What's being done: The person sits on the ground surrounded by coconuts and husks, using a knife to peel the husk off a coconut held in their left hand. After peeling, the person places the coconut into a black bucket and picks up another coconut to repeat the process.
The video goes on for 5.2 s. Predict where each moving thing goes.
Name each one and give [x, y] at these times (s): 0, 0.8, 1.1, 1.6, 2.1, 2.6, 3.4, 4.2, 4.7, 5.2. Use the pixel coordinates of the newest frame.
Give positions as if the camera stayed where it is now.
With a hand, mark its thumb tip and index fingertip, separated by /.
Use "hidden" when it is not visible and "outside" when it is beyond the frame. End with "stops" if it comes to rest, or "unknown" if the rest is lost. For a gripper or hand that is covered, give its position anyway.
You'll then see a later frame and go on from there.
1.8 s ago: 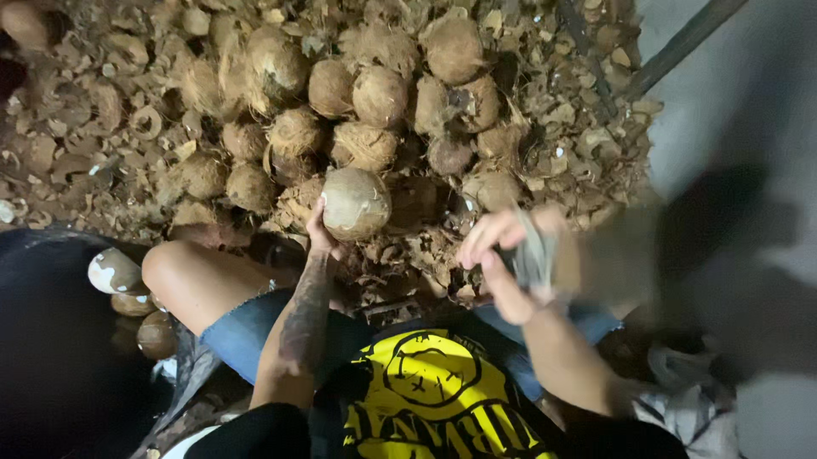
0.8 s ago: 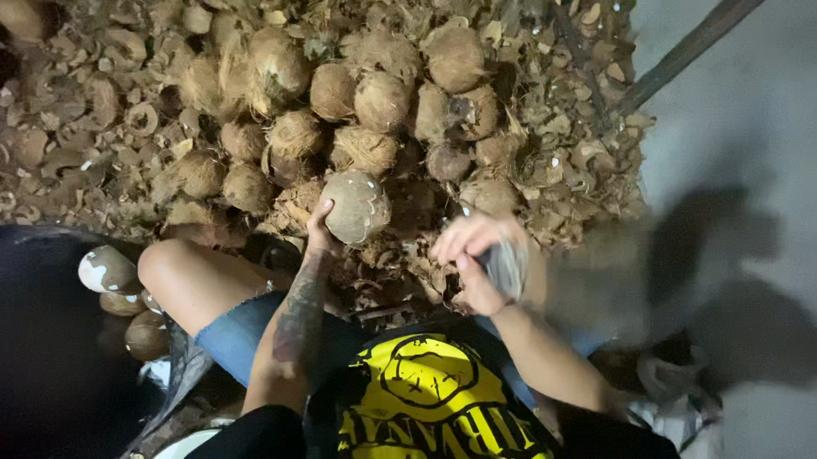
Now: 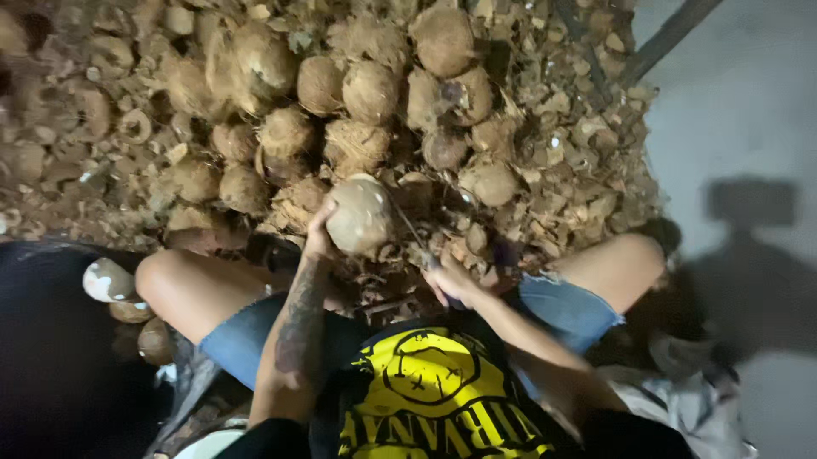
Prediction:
large pale coconut: [359, 215] [327, 201] [349, 219] [348, 210] [345, 212] [343, 210] [348, 214] [351, 211] [346, 190] [341, 205]
curved knife with black handle: [420, 245] [426, 223] [439, 257] [477, 280] [528, 310] [421, 226] [500, 291] [404, 248] [376, 251] [490, 283]
left hand: [330, 205]/[349, 201] [293, 195]/[323, 182] [306, 208]/[335, 199] [308, 210]/[336, 201] [304, 208]/[332, 193] [297, 211]/[319, 196] [308, 208]/[335, 197] [340, 207]/[329, 189] [317, 202]/[332, 182] [319, 204]/[328, 195]
right hand: [425, 288]/[437, 295] [429, 276]/[439, 286] [424, 276]/[429, 276] [428, 278]/[437, 284] [441, 267]/[452, 273] [417, 270]/[415, 268] [436, 289]/[440, 295] [399, 273]/[408, 260] [363, 299]/[371, 305] [410, 279]/[419, 274]

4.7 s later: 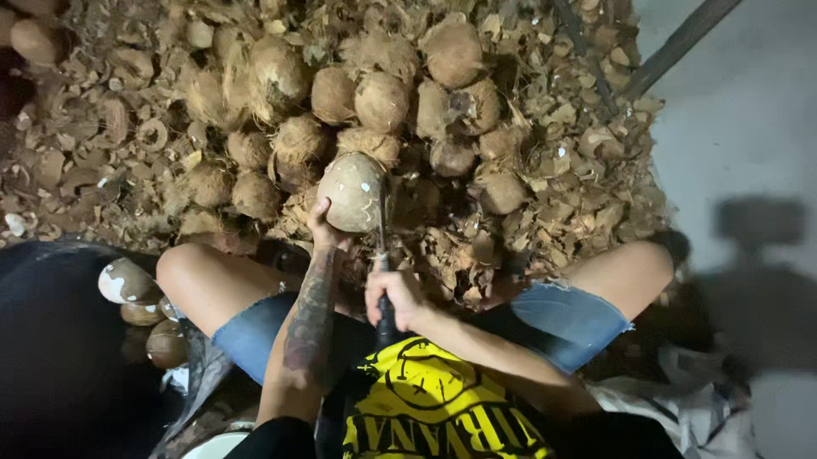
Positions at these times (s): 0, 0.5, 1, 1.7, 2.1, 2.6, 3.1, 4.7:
large pale coconut: [354, 193] [349, 207] [359, 217] [351, 216] [362, 206] [357, 215] [366, 212] [363, 218]
curved knife with black handle: [383, 252] [492, 283] [455, 212] [506, 268] [430, 220] [427, 261] [486, 277] [421, 254]
left hand: [326, 204]/[341, 186] [327, 206]/[336, 198] [321, 206]/[341, 200] [310, 208]/[339, 194] [319, 203]/[348, 194] [317, 211]/[346, 196] [339, 209]/[356, 204] [322, 207]/[346, 198]
right hand: [369, 300]/[377, 307] [418, 275]/[427, 270] [429, 268]/[432, 279] [443, 256]/[447, 264] [425, 270]/[433, 283] [429, 298]/[435, 316] [446, 273]/[454, 279] [418, 296]/[429, 307]

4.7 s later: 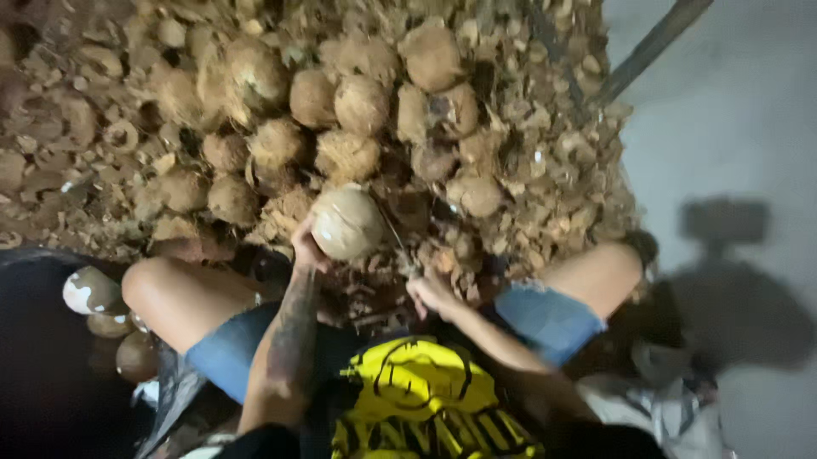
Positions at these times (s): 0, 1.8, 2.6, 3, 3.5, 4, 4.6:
large pale coconut: [347, 223] [327, 226] [331, 224] [337, 233] [296, 203] outside [132, 395]
curved knife with black handle: [406, 259] [440, 259] [420, 239] [462, 193] [444, 188] hidden hidden
left hand: [306, 213]/[330, 203] [295, 222]/[321, 208] [294, 222]/[318, 210] [300, 227]/[325, 219] [238, 203]/[283, 194] outside [17, 444]/[95, 434]
right hand: [403, 301]/[415, 312] [431, 276]/[435, 280] [410, 274]/[416, 278] [441, 211]/[457, 206] [315, 201]/[323, 173] [7, 358]/outside [185, 388]/[135, 386]

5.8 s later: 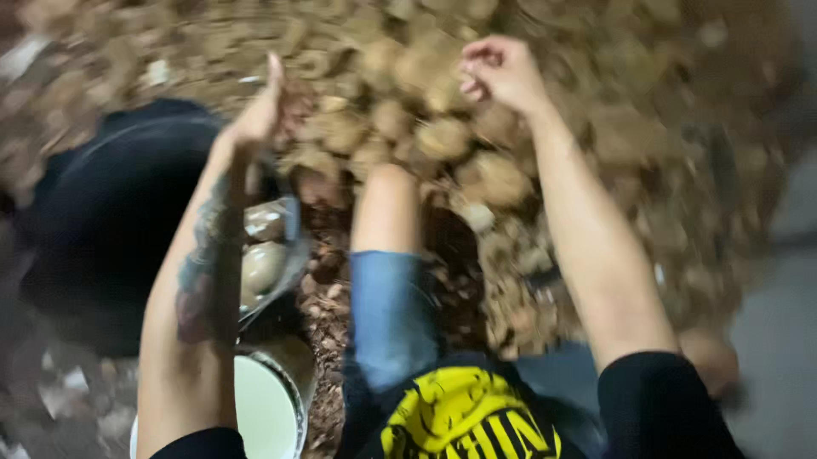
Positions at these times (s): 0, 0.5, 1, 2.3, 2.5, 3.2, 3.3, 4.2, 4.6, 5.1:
curved knife with black handle: hidden [588, 245] [635, 287] [664, 229] [607, 224] [629, 245] [676, 253] [630, 272] [697, 404] [529, 326]
small brown coconut: [584, 270] [584, 270] [584, 270] [564, 204] [538, 202] [508, 268] [530, 264] [485, 203] [466, 215] [467, 209]
left hand: [265, 64]/[319, 100] [521, 101]/[505, 151] [522, 173]/[519, 178] [567, 171]/[570, 182] [528, 170]/[537, 190] [533, 277]/[541, 271] [545, 263]/[559, 257] [474, 168]/[494, 176] [468, 192]/[474, 200] [467, 187]/[476, 196]
right hand: [456, 65]/[458, 55] [561, 234]/[561, 247] [618, 278]/[612, 283] [588, 266]/[621, 241] [530, 243]/[562, 222] [556, 260]/[578, 249] [606, 251]/[625, 249] [591, 267]/[610, 266] [649, 358]/[666, 364] [496, 338]/[508, 349]

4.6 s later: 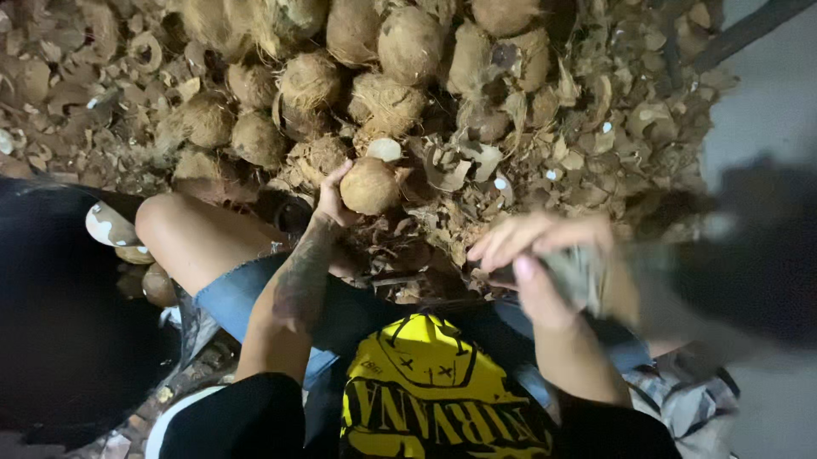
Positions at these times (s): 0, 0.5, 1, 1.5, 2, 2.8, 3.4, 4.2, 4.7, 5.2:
curved knife with black handle: [594, 274] [458, 265] [455, 251] [468, 221] [452, 258] [439, 226] [447, 217] [486, 305] [495, 286] [522, 271]
left hand: [354, 166]/[371, 168] [353, 160]/[374, 162] [366, 164]/[385, 168] [347, 155]/[363, 148] [351, 158]/[370, 158] [343, 156]/[371, 153] [340, 154]/[367, 151] [357, 165]/[374, 163] [349, 161]/[370, 163] [362, 164]/[382, 168]
right hand: [513, 258]/[525, 258] [424, 293]/[438, 298] [427, 287]/[431, 297] [447, 264]/[454, 275] [430, 272]/[428, 268] [434, 272]/[436, 284] [440, 271]/[445, 287] [436, 279]/[447, 289] [435, 268]/[444, 275] [454, 266]/[463, 278]

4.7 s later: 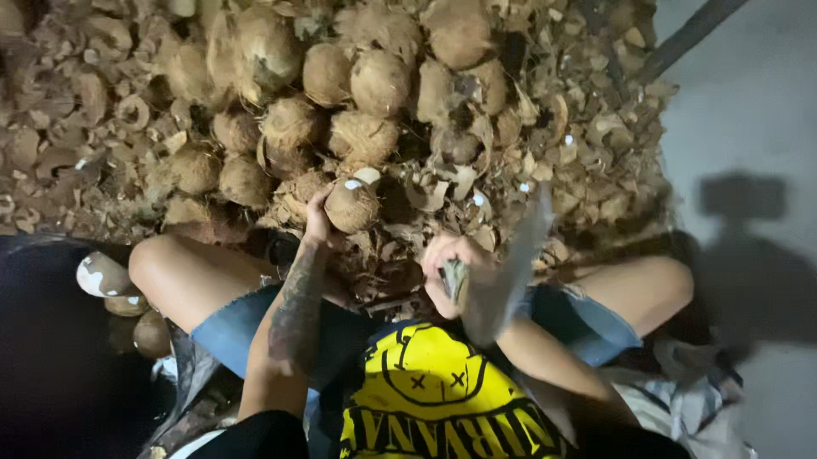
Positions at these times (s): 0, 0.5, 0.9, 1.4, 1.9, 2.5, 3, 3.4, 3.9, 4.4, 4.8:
curved knife with black handle: [479, 283] [501, 265] [432, 223] [432, 237] [422, 245] [441, 232] [431, 237] [397, 243] [448, 271] [475, 281] [477, 222]
right hand: [421, 273]/[430, 279] [437, 268]/[448, 279] [431, 273]/[439, 289] [429, 284]/[439, 296] [422, 286]/[435, 303] [435, 280]/[433, 279] [432, 280]/[435, 285] [413, 280]/[418, 289] [426, 277]/[426, 274] [435, 280]/[438, 277] [439, 272]/[447, 282]

